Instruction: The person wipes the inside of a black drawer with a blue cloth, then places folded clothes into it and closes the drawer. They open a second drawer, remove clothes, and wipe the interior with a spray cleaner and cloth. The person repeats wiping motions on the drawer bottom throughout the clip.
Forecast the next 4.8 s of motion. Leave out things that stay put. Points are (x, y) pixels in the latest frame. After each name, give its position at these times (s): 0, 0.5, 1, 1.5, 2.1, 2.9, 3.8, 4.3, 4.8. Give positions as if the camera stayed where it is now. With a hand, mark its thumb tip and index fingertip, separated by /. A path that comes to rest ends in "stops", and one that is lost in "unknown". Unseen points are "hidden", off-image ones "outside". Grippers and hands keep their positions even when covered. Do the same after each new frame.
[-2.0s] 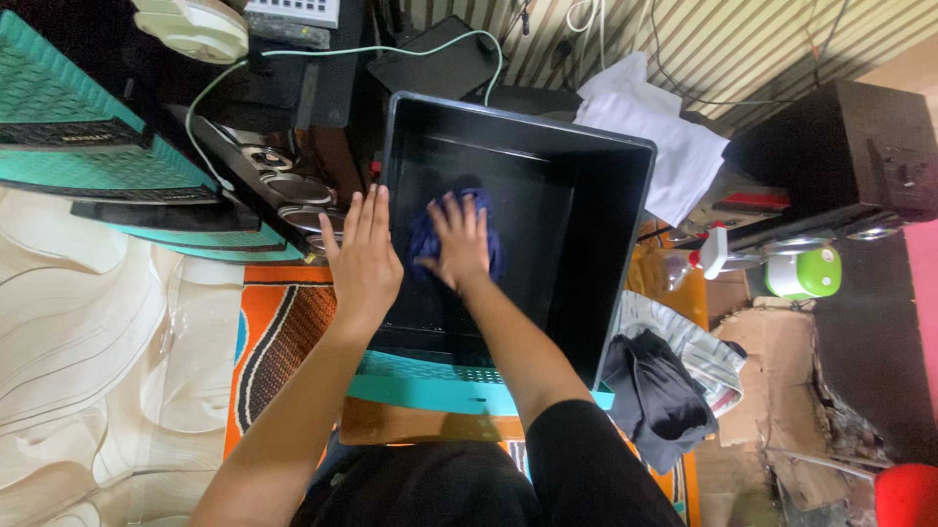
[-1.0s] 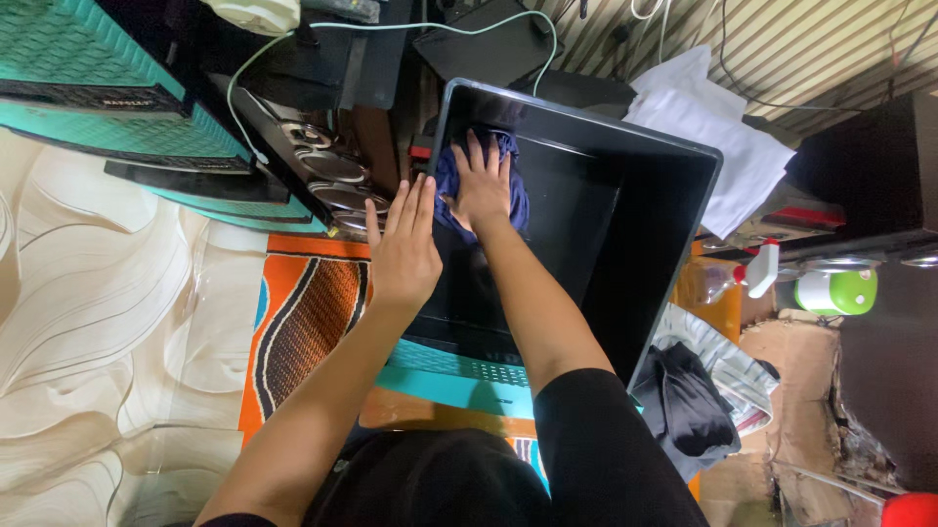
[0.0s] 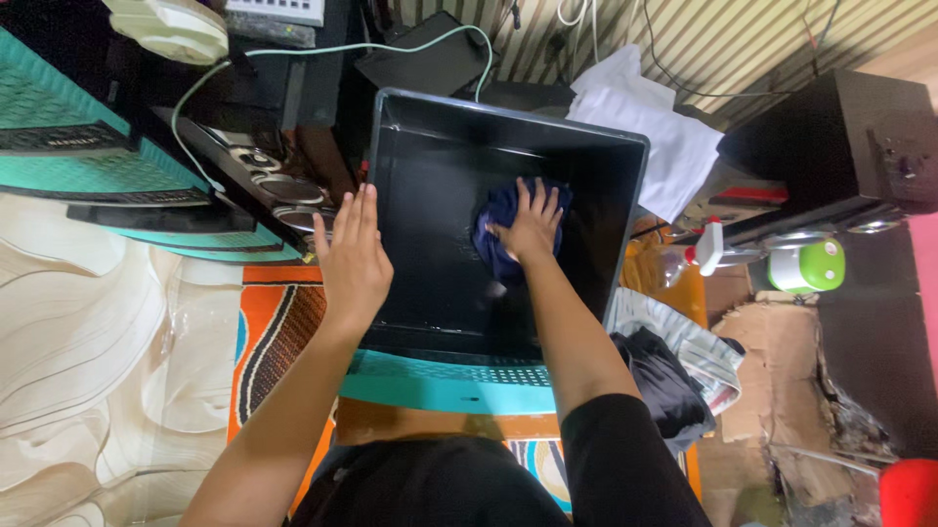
dark blue cloth: (520, 228) (437, 241) (519, 248) (456, 234) (499, 295) (424, 276) (429, 195) (472, 262) (506, 229)
right hand: (486, 230)/(523, 176) (412, 273)/(406, 212) (490, 258)/(510, 199) (424, 256)/(439, 195) (488, 334)/(458, 276) (379, 304)/(386, 242) (393, 217)/(399, 144) (452, 293)/(433, 231) (466, 238)/(500, 176)

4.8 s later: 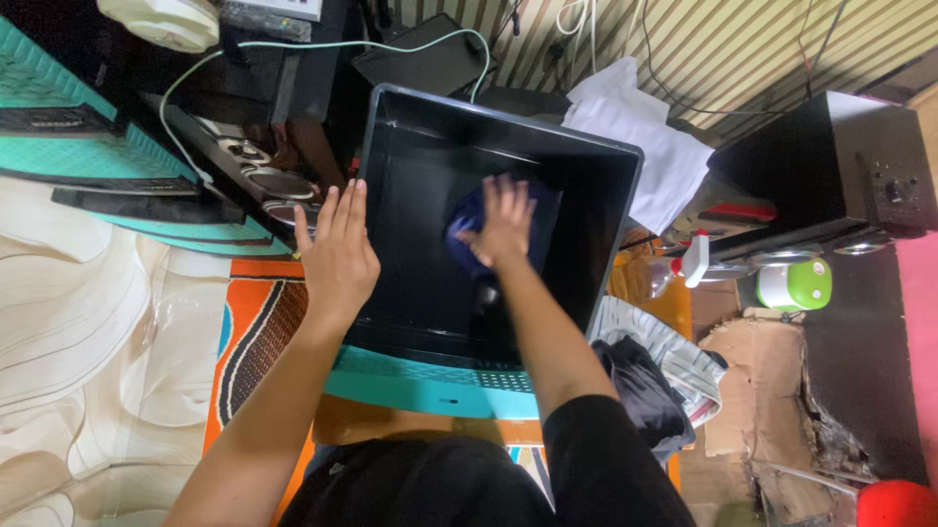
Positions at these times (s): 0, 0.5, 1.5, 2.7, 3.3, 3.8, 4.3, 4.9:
dark blue cloth: (497, 228) (466, 264) (499, 243) (508, 237) (489, 267) (466, 257) (512, 238) (462, 281)
right hand: (456, 237)/(492, 176) (440, 289)/(440, 225) (463, 249)/(495, 190) (474, 241)/(508, 182) (470, 290)/(466, 229) (442, 279)/(444, 217) (478, 235)/(518, 183) (444, 306)/(429, 247)

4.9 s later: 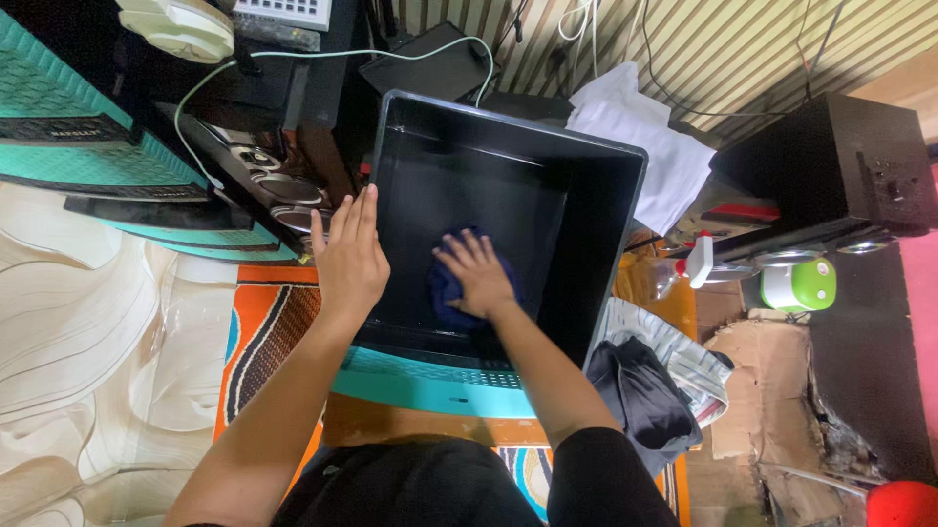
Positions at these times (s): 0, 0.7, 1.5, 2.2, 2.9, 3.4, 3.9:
dark blue cloth: (469, 283) (511, 257) (459, 280) (477, 275) (458, 219) (497, 270) (459, 220)
right hand: (451, 308)/(436, 249) (481, 271)/(495, 213) (442, 310)/(424, 253) (455, 300)/(446, 242) (423, 227)/(458, 172) (472, 279)/(486, 220) (419, 222)/(458, 167)

